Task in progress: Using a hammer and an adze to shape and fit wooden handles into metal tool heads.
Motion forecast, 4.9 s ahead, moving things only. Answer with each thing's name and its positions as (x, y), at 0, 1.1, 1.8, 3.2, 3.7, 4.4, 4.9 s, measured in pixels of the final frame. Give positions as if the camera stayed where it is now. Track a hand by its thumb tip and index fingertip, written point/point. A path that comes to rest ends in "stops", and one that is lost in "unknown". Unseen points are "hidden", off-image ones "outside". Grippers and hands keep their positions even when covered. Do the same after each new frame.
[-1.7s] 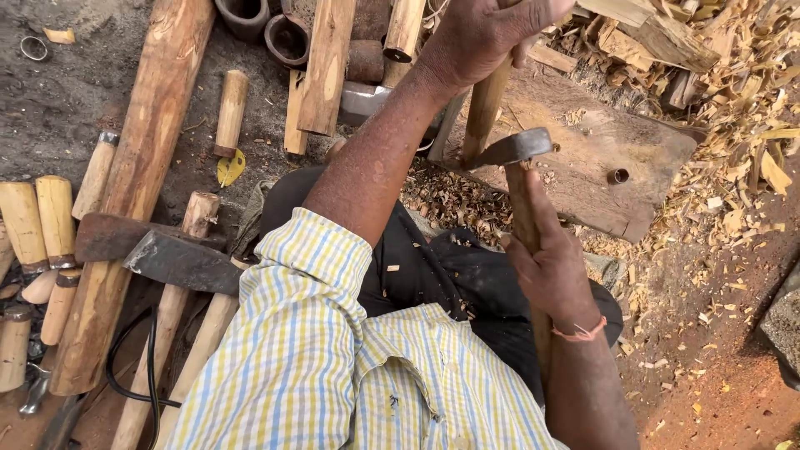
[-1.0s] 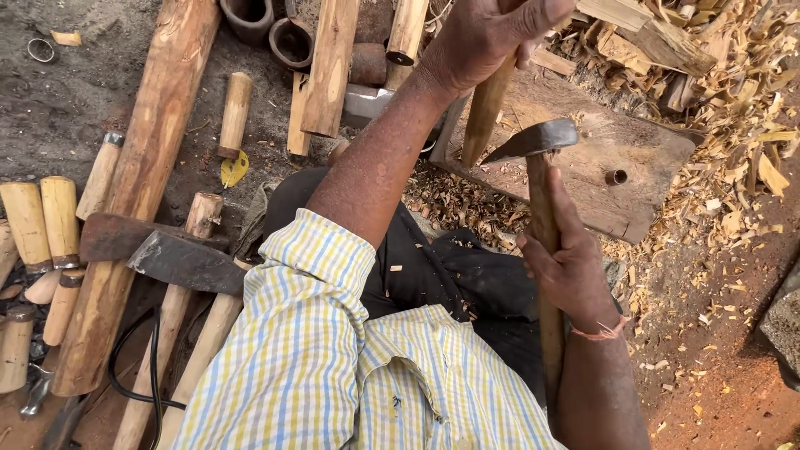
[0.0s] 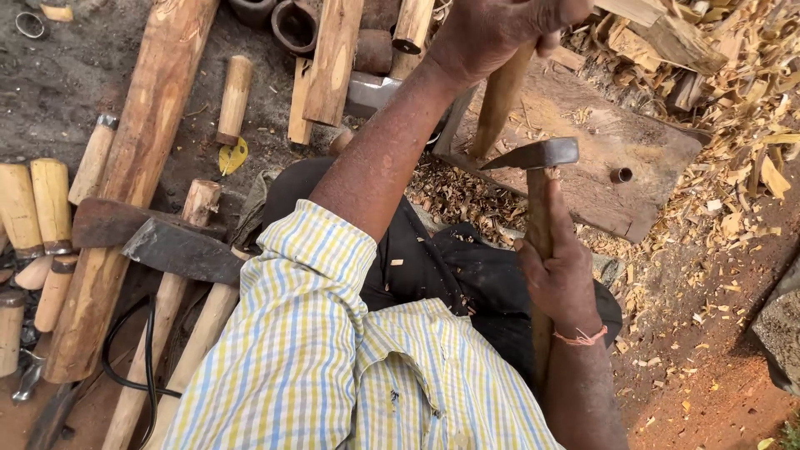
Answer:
steel adze with wooden handle: (539, 215) (664, 246) (520, 199) (518, 199) (568, 202) (558, 208) (548, 193)
round wooden handle with dark end: (505, 77) (493, 67) (486, 69) (486, 57) (619, 95) (731, 136) (719, 135)
left hand: (555, 21)/(567, 3) outside/(543, 9) (544, 2)/(534, 25) outside/(531, 2) (691, 75)/(652, 65) outside/(778, 102) (795, 125)/(780, 92)
right hand: (520, 242)/(554, 179) (596, 273)/(720, 207) (514, 240)/(551, 171) (510, 235)/(547, 169) (544, 237)/(591, 180) (540, 235)/(577, 183) (531, 227)/(556, 183)

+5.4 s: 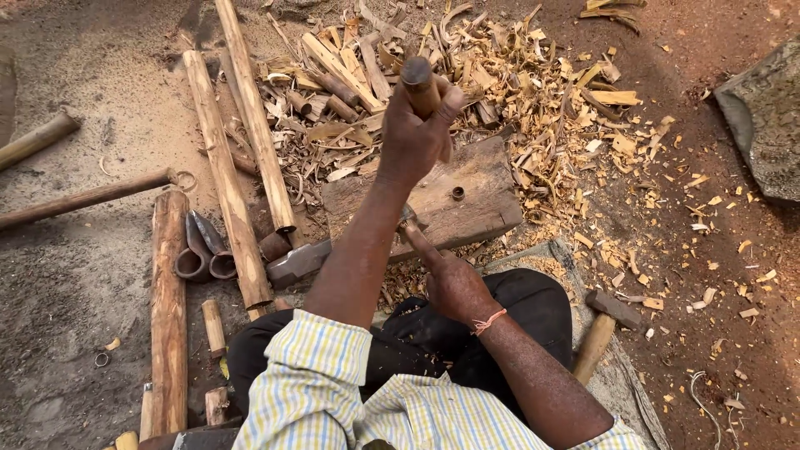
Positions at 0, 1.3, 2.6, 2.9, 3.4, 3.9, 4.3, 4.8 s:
steel adze with wooden handle: (419, 244) (437, 247) (368, 216) (360, 209) (383, 211) (402, 213) (394, 214) (393, 218)
round wooden handle with dark end: (431, 110) (329, 221) (319, 213) (321, 215) (323, 215) (326, 213) (323, 216) (322, 221)
left hand: (457, 98)/(442, 91) (300, 186)/(321, 179) (305, 169)/(321, 176) (313, 172)/(325, 178) (315, 170)/(328, 177) (315, 170)/(330, 177) (314, 171)/(328, 178) (309, 169)/(326, 179)
right hand: (435, 276)/(415, 227) (440, 276)/(430, 215) (380, 251)/(348, 166) (379, 248)/(349, 162) (394, 255)/(365, 170) (393, 254)/(379, 153) (392, 254)/(368, 164) (384, 257)/(369, 157)

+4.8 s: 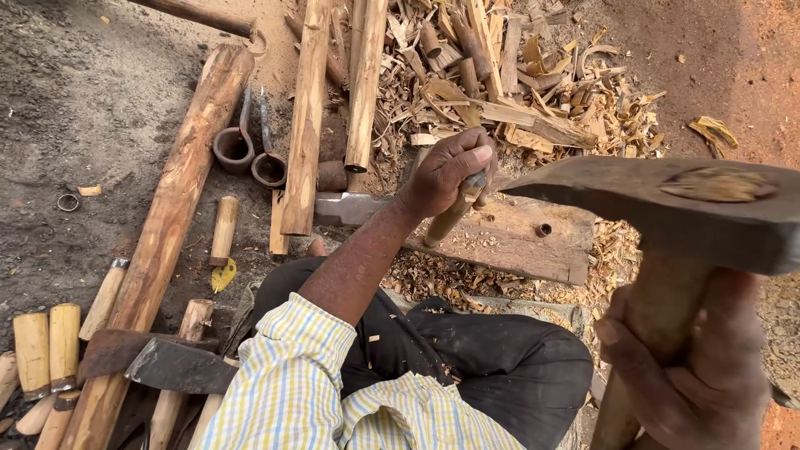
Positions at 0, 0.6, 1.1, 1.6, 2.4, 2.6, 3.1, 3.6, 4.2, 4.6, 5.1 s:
steel adze with wooden handle: (669, 297) (576, 260) (585, 256) (592, 262) (577, 253) (657, 291) (632, 296) (563, 262) (636, 283) (603, 273) (629, 275)
left hand: (483, 151)/(485, 170) (479, 151)/(481, 172) (475, 142)/(481, 167) (480, 136)/(484, 160) (467, 139)/(473, 163) (478, 145)/(476, 168) (482, 148)/(475, 172) (482, 145)/(475, 169) (482, 144)/(484, 165) (480, 142)/(485, 160) (475, 147)/(475, 168)
right hand: (593, 319)/(694, 220) (556, 302)/(620, 213) (556, 298)/(617, 209) (557, 303)/(629, 222) (545, 290)/(608, 207) (585, 315)/(685, 226) (566, 313)/(655, 232) (559, 300)/(612, 207) (577, 320)/(672, 234) (560, 308)/(627, 220) (576, 310)/(663, 225)

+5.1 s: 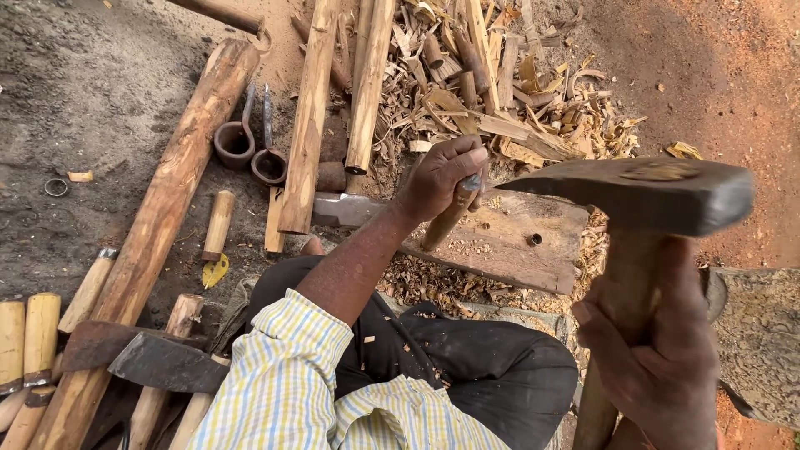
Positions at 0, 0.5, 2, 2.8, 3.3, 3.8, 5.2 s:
steel adze with wooden handle: (631, 281) (668, 308) (568, 258) (557, 256) (570, 257) (614, 274) (628, 287)
right hand: (579, 313)/(666, 235) (595, 323)/(701, 233) (551, 301)/(615, 229) (542, 295)/(592, 221) (552, 297)/(610, 218) (569, 313)/(646, 226) (574, 318)/(660, 237)

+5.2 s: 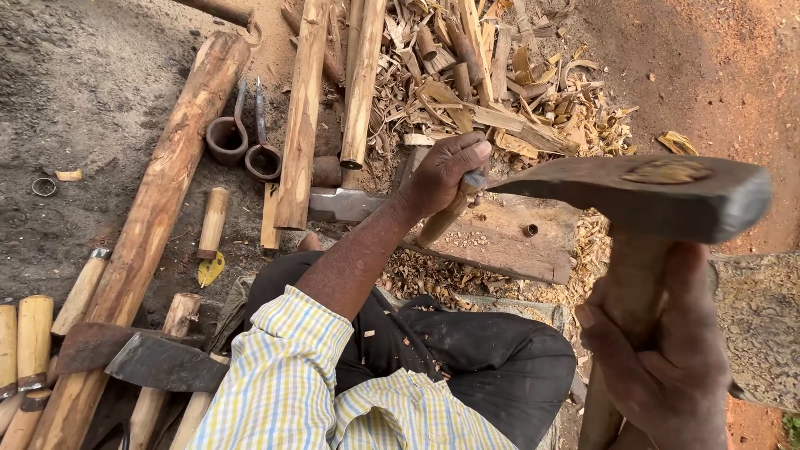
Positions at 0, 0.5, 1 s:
steel adze with wooden handle: (635, 285) (633, 278) (675, 298)
right hand: (578, 315)/(671, 236) (579, 313)/(670, 229) (593, 318)/(708, 235)

